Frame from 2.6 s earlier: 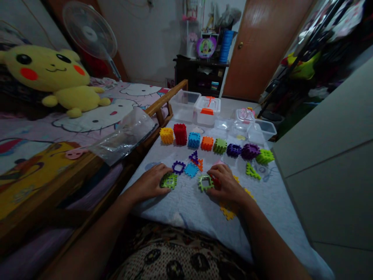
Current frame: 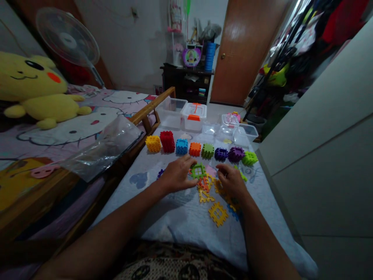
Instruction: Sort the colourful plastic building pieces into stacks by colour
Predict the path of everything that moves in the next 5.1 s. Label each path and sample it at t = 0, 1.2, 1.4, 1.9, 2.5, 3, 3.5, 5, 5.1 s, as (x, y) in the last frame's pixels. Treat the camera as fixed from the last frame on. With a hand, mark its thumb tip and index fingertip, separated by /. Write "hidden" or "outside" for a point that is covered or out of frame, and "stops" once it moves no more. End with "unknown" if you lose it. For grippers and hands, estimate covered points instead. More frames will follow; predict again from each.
green square window piece: (198, 171) (209, 146) (208, 147) (208, 147) hidden hidden hidden hidden hidden
green square frame piece: (198, 170) (209, 146) stops
yellow square frame piece: (218, 214) (218, 214) (218, 214) (219, 210) (192, 188) stops
yellow square piece: (219, 185) (219, 185) (219, 185) (219, 185) (219, 183) (219, 180) (215, 179) (193, 186) (194, 186)
left hand: (197, 181)/(197, 168) (210, 156)/(212, 144) (211, 189)/(216, 184) (218, 214)/(216, 214) (188, 182)/(193, 177) (186, 199)/(201, 183) (186, 196)/(197, 180) (192, 193)/(196, 178) (192, 194)/(195, 180)
right hand: (220, 172)/(215, 169) (224, 168)/(221, 165) (227, 166)/(225, 163) (225, 168)/(222, 165) (218, 190)/(216, 179) (221, 182)/(218, 177) (215, 179)/(214, 174) (200, 190)/(195, 174) (207, 184)/(204, 172)

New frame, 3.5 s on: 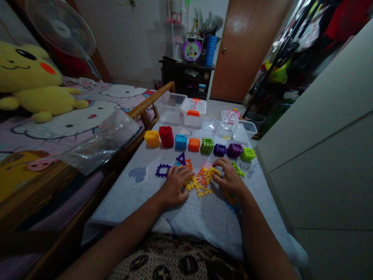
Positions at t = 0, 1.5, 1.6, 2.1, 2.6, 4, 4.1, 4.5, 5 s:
yellow square frame piece: (191, 183) (192, 182) (193, 182) (189, 182) (189, 183) (180, 176) (165, 163) (147, 130) (149, 131)
yellow square piece: (213, 173) (192, 180) (192, 180) (189, 180) (189, 182) (179, 175) (165, 161) (146, 128) (149, 129)
yellow square piece: (231, 198) (231, 198) (231, 198) (230, 195) (223, 189) (179, 174) (164, 160) (145, 127) (148, 128)
left hand: (185, 190)/(195, 175) (191, 187)/(194, 173) (191, 188)/(194, 174) (187, 188)/(192, 174) (188, 189)/(192, 173) (180, 182)/(182, 167) (167, 169)/(167, 155) (150, 133)/(149, 124) (152, 134)/(153, 125)
right hand: (214, 174)/(212, 169) (199, 184)/(194, 169) (206, 179)/(203, 166) (235, 198)/(232, 191) (227, 189)/(225, 184) (230, 179)/(229, 174) (234, 181)/(232, 177) (231, 185)/(230, 182) (230, 185)/(229, 182)

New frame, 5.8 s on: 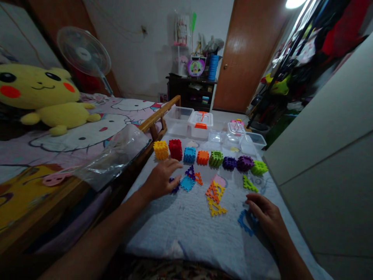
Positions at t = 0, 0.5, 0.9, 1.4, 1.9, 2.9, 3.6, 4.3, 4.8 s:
light blue solid square piece: (188, 184) (190, 184) (191, 183) (200, 200) (200, 200) (198, 198) (197, 195) (199, 197) (200, 171)
light blue square frame piece: (248, 222) (246, 217) (217, 193) (216, 188) (214, 190) (199, 197) (197, 194) (199, 196) (200, 170)
left hand: (179, 176)/(183, 168) (189, 192)/(189, 188) (188, 185)/(190, 185) (199, 191)/(203, 190) (189, 207)/(206, 190) (195, 205)/(203, 187) (197, 204)/(200, 185) (182, 180)/(184, 174) (178, 179)/(180, 173)
right hand: (249, 202)/(246, 198) (248, 227)/(243, 210) (218, 197)/(216, 196) (218, 194)/(215, 179) (220, 196)/(216, 187) (204, 206)/(203, 196) (212, 194)/(209, 184) (201, 204)/(199, 191) (200, 178)/(200, 165)

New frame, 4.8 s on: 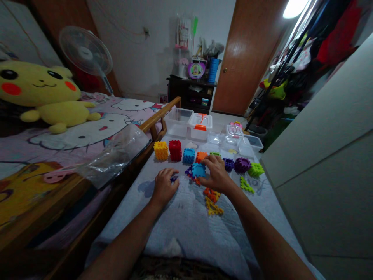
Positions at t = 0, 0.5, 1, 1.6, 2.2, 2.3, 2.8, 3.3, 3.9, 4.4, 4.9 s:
light blue solid square piece: (199, 171) (190, 151) hidden hidden hidden hidden hidden hidden hidden hidden hidden
light blue square frame piece: (199, 170) (190, 149) stops
dark purple square frame piece: (174, 179) (173, 178) (173, 184) (174, 183) (194, 183) (194, 183) (231, 161) stops
left hand: (177, 179)/(179, 173) (177, 180)/(180, 175) (168, 179)/(174, 169) (180, 188)/(180, 178) (193, 188)/(192, 175) (194, 189)/(193, 177) (188, 184)/(189, 178) stops
right hand: (199, 178)/(199, 165) (189, 155)/(192, 146) (194, 157)/(193, 145) (198, 190)/(195, 180) (192, 194)/(193, 176) (192, 193)/(192, 177) (233, 167)/(231, 157) (231, 168)/(228, 158) (232, 162)/(232, 151) (248, 192)/(246, 186) (249, 191)/(250, 191)

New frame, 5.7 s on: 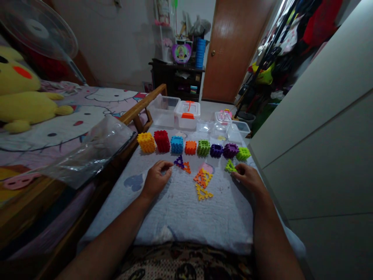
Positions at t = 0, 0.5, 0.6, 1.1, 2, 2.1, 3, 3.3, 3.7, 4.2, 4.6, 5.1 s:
lime green triangle piece: (230, 167) (237, 160) (244, 155) (246, 150) stops
yellow triangle piece: (203, 194) (203, 194) (203, 194) (203, 194) (203, 194) (203, 194) (203, 194) (203, 194) (203, 194) (203, 194) (204, 194) (209, 188)
left hand: (171, 169)/(173, 166) (171, 170)/(173, 166) (171, 170)/(173, 167) (173, 171)/(174, 168) (172, 172)/(174, 169) (173, 172)/(175, 169) (189, 185)/(194, 178) (201, 183)/(205, 168) (196, 173)/(199, 169) (200, 188)/(203, 180) (201, 201)/(204, 192) (205, 187)/(207, 188)
right hand: (233, 173)/(235, 173) (237, 166)/(241, 166) (244, 162)/(248, 161) (247, 153)/(249, 154) (210, 179)/(207, 170) (204, 184)/(203, 171) (209, 177)/(205, 172) (206, 177)/(202, 170) (213, 173)/(212, 170) (216, 176)/(213, 170) stops

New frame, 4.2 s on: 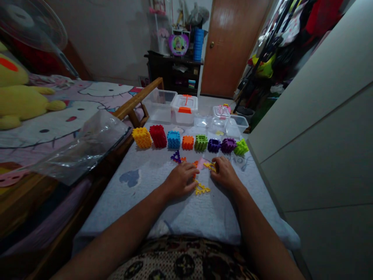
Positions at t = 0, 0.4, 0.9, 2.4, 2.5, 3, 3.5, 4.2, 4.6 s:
yellow triangle piece: (201, 189) (201, 189) (206, 183) (201, 180) (201, 180) (201, 180) (200, 181) (199, 178) (181, 164)
yellow triangle piece: (210, 166) (210, 167) (210, 166) (204, 178) (204, 179) (203, 179) (202, 179) (201, 176) (182, 162)
left hand: (197, 183)/(201, 175) (198, 195)/(201, 187) (203, 181)/(204, 183) (196, 181)/(197, 180) (196, 181)/(196, 180) (194, 183)/(195, 183) (194, 184)/(194, 184) (190, 181)/(192, 181) (170, 170)/(170, 169)
right hand: (213, 171)/(211, 165) (212, 171)/(211, 165) (212, 171)/(209, 164) (206, 185)/(203, 177) (205, 184)/(202, 178) (205, 183)/(201, 179) (207, 184)/(203, 180) (208, 182)/(207, 175) (209, 179)/(206, 173)

